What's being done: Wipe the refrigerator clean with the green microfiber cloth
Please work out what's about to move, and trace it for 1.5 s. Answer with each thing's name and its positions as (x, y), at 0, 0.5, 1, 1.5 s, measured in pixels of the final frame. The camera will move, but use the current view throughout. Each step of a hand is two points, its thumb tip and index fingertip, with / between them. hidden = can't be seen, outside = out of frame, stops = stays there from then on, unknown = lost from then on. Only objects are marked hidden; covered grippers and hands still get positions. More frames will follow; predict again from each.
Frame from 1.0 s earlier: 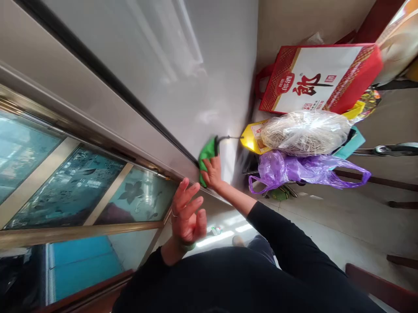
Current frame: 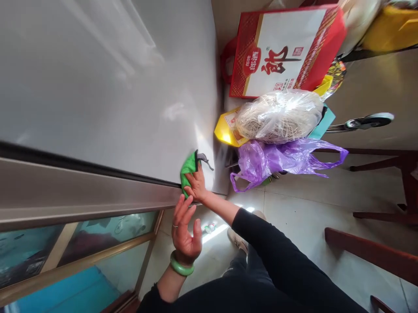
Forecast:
green microfiber cloth: (189, 171) (201, 180) (198, 169) (204, 147)
left hand: (196, 221)/(196, 209) (211, 210)/(211, 203) (216, 200)/(218, 196) (221, 202)/(218, 196)
right hand: (178, 189)/(179, 177) (191, 195)/(191, 185) (191, 184)/(189, 171) (199, 154)/(198, 138)

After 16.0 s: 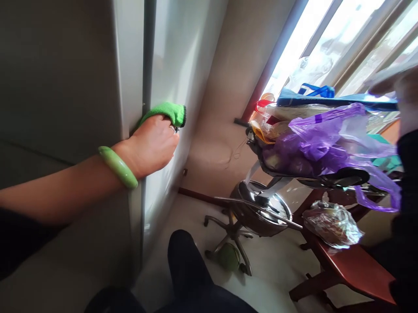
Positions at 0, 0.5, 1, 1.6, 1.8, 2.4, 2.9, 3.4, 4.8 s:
green microfiber cloth: (165, 117) (172, 109) (172, 112) (157, 150) (155, 171) (156, 171) (157, 171) (172, 130) (173, 182)
left hand: (174, 148)/(172, 148) (179, 128)/(192, 109) (177, 172)/(191, 153) (145, 191)/(162, 183) (139, 148)/(156, 139) (141, 112)/(146, 115) (147, 125)/(143, 127) (177, 163)/(185, 148) (160, 163)/(184, 144)

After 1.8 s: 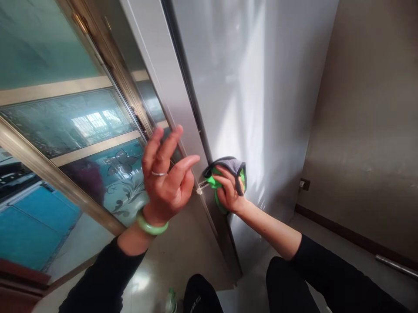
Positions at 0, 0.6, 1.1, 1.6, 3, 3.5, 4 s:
green microfiber cloth: (226, 180) (228, 180) (230, 180) (241, 138) (272, 192) (289, 117) (244, 105)
left hand: (185, 166)/(198, 158) (199, 134)/(203, 135) (201, 144)/(201, 146) (232, 176)/(241, 159) (223, 175)/(241, 155) (223, 176)/(242, 156) (227, 171)/(247, 150)
right hand: (220, 185)/(211, 174) (220, 186)/(213, 177) (218, 186)/(212, 175) (221, 144)/(232, 111) (273, 185)/(280, 181) (279, 114)/(292, 96) (231, 111)/(233, 79)

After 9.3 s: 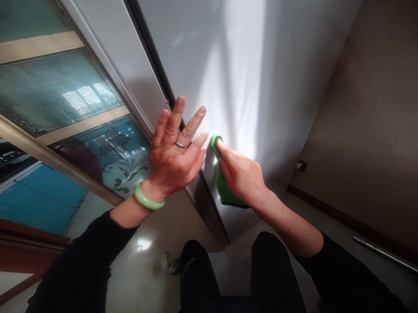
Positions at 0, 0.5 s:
green microfiber cloth: (225, 176) (224, 167)

